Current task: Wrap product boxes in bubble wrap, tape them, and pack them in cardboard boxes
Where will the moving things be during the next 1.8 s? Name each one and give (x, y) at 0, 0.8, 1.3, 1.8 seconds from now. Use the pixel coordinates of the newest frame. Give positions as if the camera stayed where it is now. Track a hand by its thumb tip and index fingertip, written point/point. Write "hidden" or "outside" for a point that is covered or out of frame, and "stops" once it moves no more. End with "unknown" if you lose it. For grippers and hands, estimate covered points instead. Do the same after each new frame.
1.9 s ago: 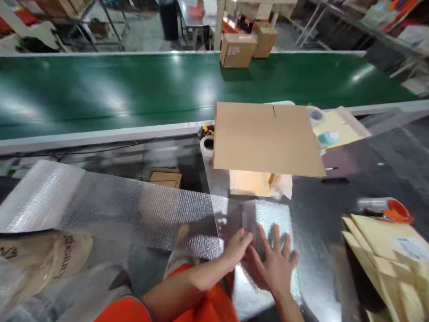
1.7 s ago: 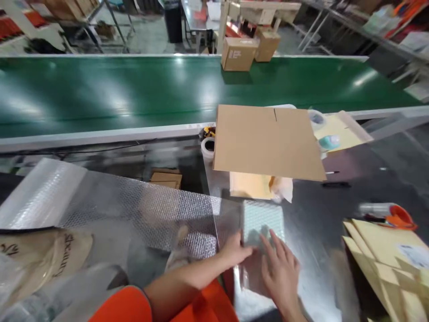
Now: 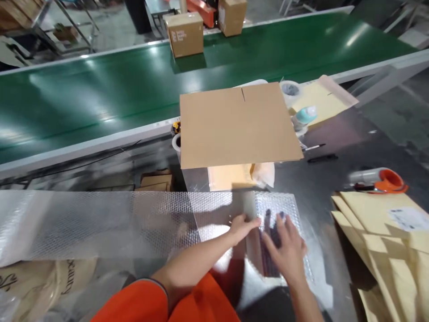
teal product box in bubble wrap: (269, 233) (237, 238) (210, 240) (253, 234)
long bubble wrap strip: (114, 224) (96, 227) (87, 233) (112, 224)
left hand: (261, 219)/(257, 220) (214, 219)/(218, 222) (194, 230)/(202, 226) (239, 220)/(242, 223)
right hand: (271, 230)/(282, 215) (222, 246)/(230, 224) (216, 242)/(235, 217) (255, 238)/(270, 220)

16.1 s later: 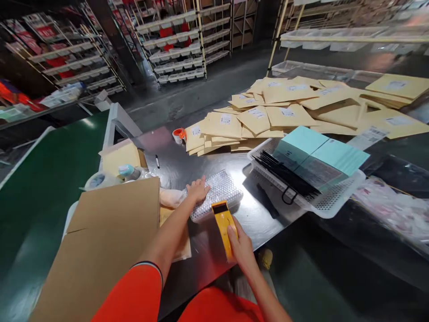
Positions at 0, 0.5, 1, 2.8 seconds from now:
teal product box in bubble wrap: (214, 194) (210, 194) (201, 168) (196, 164)
yellow tape dispenser: (225, 229) (235, 252) (210, 191) hidden
left hand: (208, 186)/(203, 177) (215, 170)/(211, 177) (200, 146)/(199, 148) (201, 168)/(190, 150)
right hand: (231, 229)/(231, 219) (241, 254)/(237, 246) (214, 193)/(213, 187) unknown

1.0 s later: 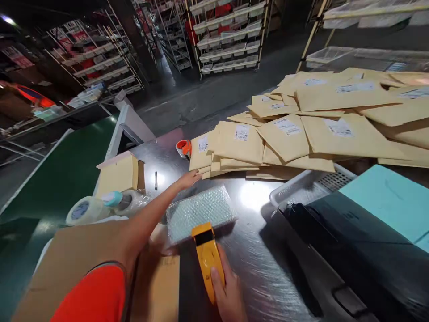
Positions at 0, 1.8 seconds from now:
teal product box in bubble wrap: (200, 215) (194, 206)
left hand: (202, 179)/(203, 178) (201, 211)/(191, 181)

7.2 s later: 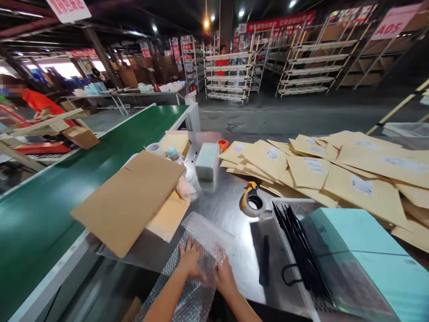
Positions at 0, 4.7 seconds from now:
long bubble wrap strip: (188, 273) outside
left hand: (205, 281)/(203, 247) (182, 289)/(182, 262)

